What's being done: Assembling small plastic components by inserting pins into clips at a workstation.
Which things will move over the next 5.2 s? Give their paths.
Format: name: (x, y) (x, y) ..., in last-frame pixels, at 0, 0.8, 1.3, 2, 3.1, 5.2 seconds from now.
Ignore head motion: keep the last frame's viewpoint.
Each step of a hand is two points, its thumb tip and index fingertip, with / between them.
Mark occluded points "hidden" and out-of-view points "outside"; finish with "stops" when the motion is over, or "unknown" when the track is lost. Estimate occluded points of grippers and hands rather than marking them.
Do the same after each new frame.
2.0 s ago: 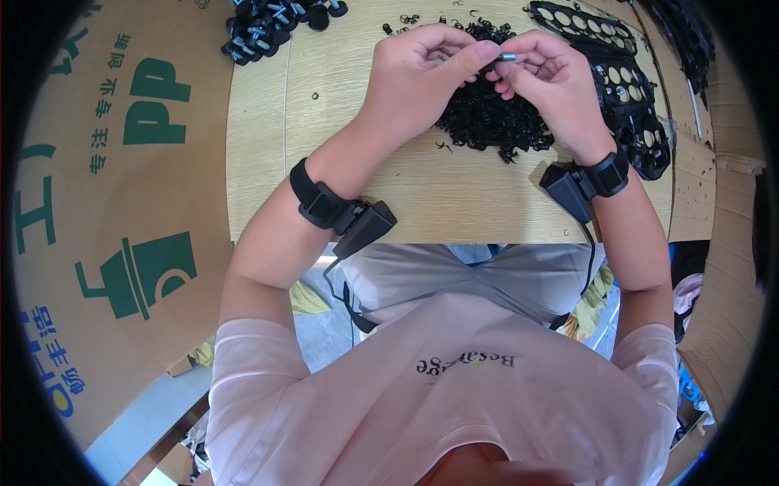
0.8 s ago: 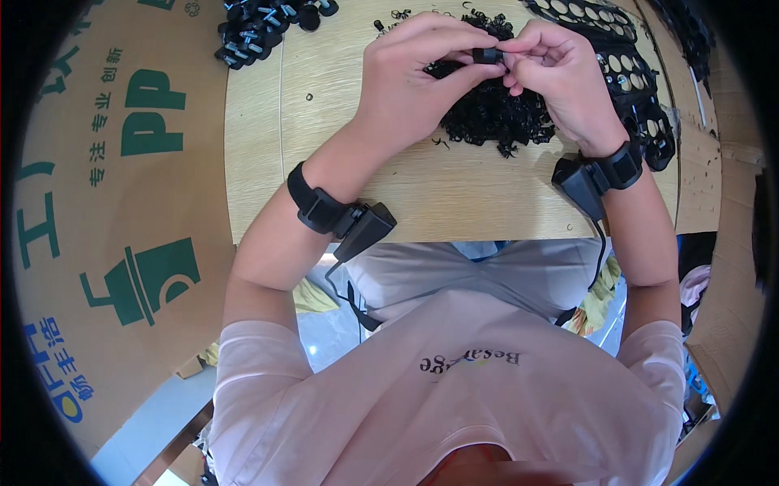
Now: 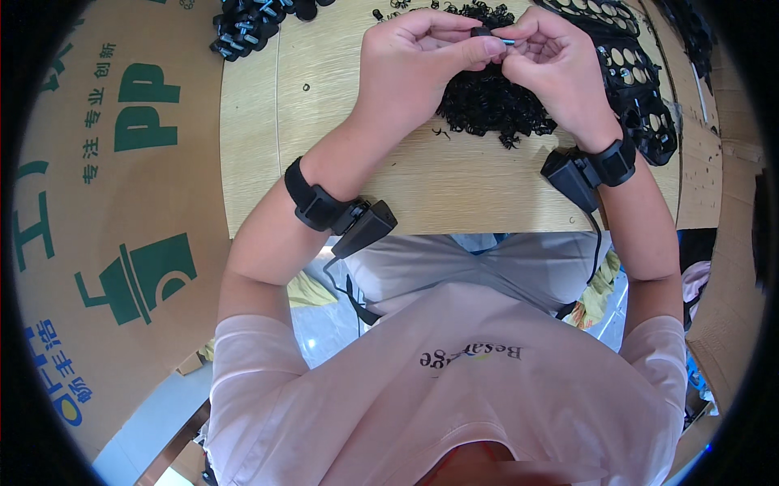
left hand: (483, 41)/(480, 26) (489, 36)/(488, 17) (453, 21)/(466, 17) (469, 31)/(469, 4) (479, 52)/(486, 22) (487, 58)/(494, 21)
right hand: (497, 56)/(506, 48) (509, 42)/(499, 35) (505, 32)/(494, 28) (503, 39)/(495, 23) (505, 51)/(498, 27) (506, 58)/(505, 53)

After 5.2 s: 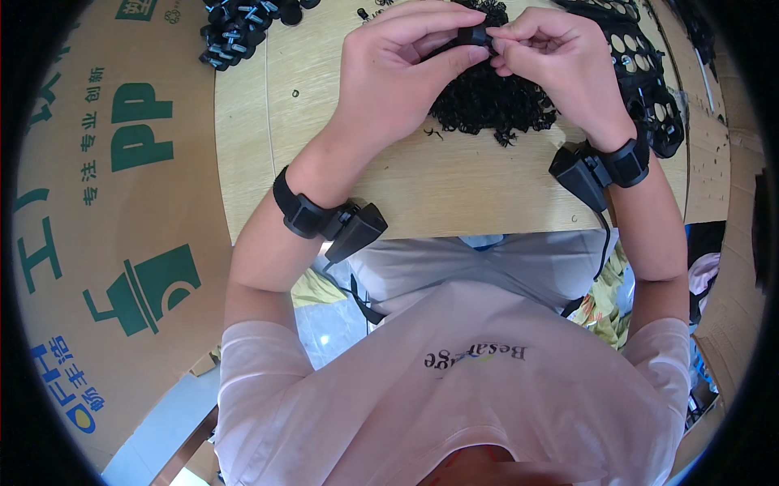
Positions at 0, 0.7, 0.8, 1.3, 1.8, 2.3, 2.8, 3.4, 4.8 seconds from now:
black knob with threaded metal pin: (476, 36) (484, 47) (484, 46) (479, 27) (481, 32) (487, 33) (464, 15) (457, 12) outside
left hand: (475, 53)/(480, 12) (470, 53)/(490, 27) (470, 54)/(491, 26) (462, 50)/(470, 4) (468, 47)/(480, 14) (484, 55)/(485, 24) (454, 33)/(458, 0) (436, 13)/outside outside
right hand: (497, 52)/(495, 45) (504, 48)/(495, 36) (507, 49)/(499, 39) (509, 40)/(502, 37) (528, 16)/(513, 16) (528, 6)/(516, 4) outside (502, 39)/(491, 16) (676, 0)/(674, 15)

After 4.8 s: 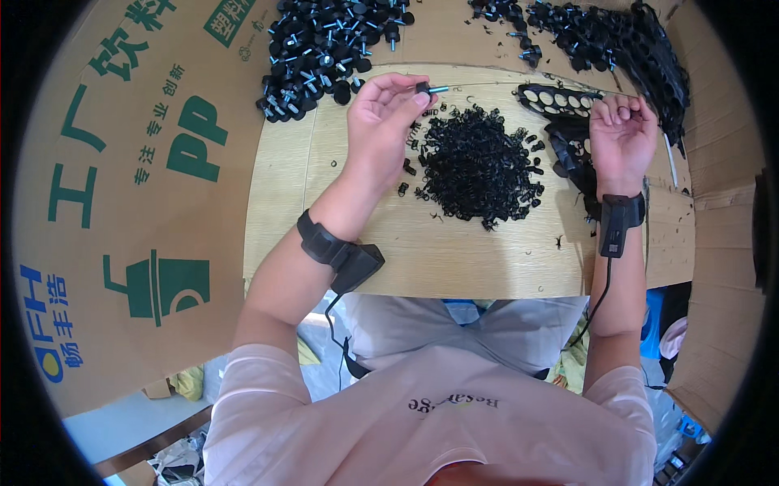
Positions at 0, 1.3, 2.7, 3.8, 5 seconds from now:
black knob with threaded metal pin: (428, 90) (471, 128) hidden hidden hidden
left hand: (422, 95)/(412, 80) (457, 136)/(449, 110) (473, 170)/(472, 134) (474, 172)/(486, 133) (463, 176)/(463, 105)
right hand: (639, 99)/(636, 113) (518, 130)/(515, 143) (498, 159)/(493, 152) (493, 170)/(487, 157) (490, 159)/(498, 167)

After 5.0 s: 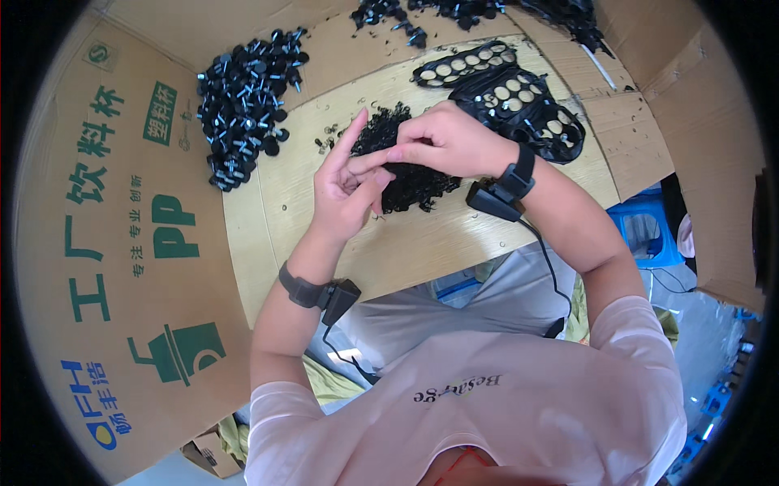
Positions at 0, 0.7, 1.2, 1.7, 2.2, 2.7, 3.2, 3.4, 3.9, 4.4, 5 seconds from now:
black knob with threaded metal pin: hidden hidden (586, 109) (484, 48) (369, 120) (365, 128) (366, 131) (365, 131) (368, 131) (374, 134) (391, 148)
left hand: (381, 174)/(358, 115) (404, 195)/(416, 161) (399, 162)/(410, 154) (393, 160)/(396, 134) (365, 134)/(358, 115) (365, 145)/(354, 119) (363, 141)/(348, 116) (366, 145)/(351, 117) (365, 144)/(357, 121) (363, 141)/(359, 124) (374, 165)/(381, 156)
right hand: (398, 150)/(411, 153) (552, 123)/(544, 119) (589, 111)/(586, 112) (507, 53)/(491, 38) (374, 135)/(365, 106) (383, 134)/(374, 116) (385, 137)/(377, 123) (384, 136)/(376, 121) (385, 136)/(376, 123) (386, 140)/(378, 126) (392, 134)/(386, 141)

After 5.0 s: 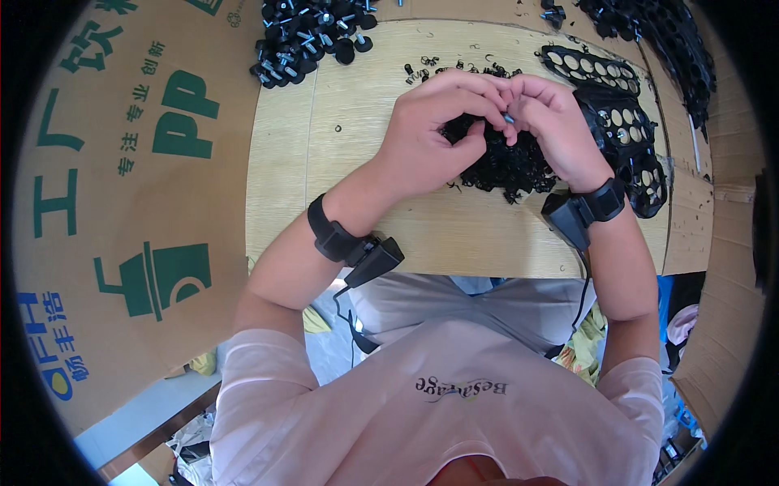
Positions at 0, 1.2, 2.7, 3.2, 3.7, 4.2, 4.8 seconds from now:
black knob with threaded metal pin: (505, 118) (474, 69) (476, 84) (454, 64) (469, 73) (487, 88) (463, 71)
left hand: (476, 126)/(496, 123) (461, 80)/(457, 55) (464, 95)/(456, 71) (442, 70)/(431, 53) (456, 78)/(453, 62) (473, 97)/(471, 83) (453, 77)/(450, 62)
right hand: (511, 102)/(500, 106) (505, 105)/(500, 99) (481, 112)/(502, 115) (554, 65)/(588, 101) (567, 72)/(586, 92) (493, 106)/(528, 96) (548, 79)/(558, 113)

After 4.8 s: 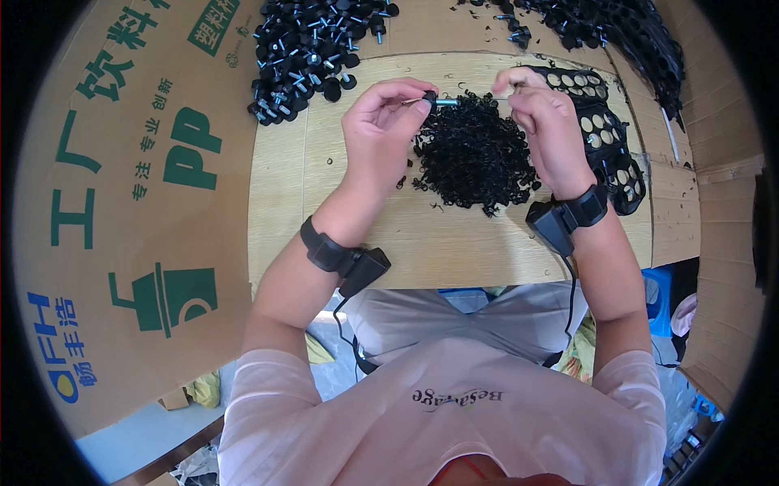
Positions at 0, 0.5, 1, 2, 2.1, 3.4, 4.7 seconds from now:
black knob with threaded metal pin: (436, 101) (448, 106) (453, 112) hidden hidden hidden hidden
left hand: (428, 107)/(424, 94) (437, 113)/(433, 100) (442, 120)/(439, 104) (327, 67)/(321, 59) (297, 66)/(288, 59) (429, 113)/(430, 107) (444, 116)/(445, 110)
right hand: (513, 99)/(525, 129) (565, 72)/(571, 109) (461, 133)/(486, 139) (482, 114)/(474, 118) (481, 115)/(473, 120) (576, 97)/(569, 80) (634, 156)/(648, 167)

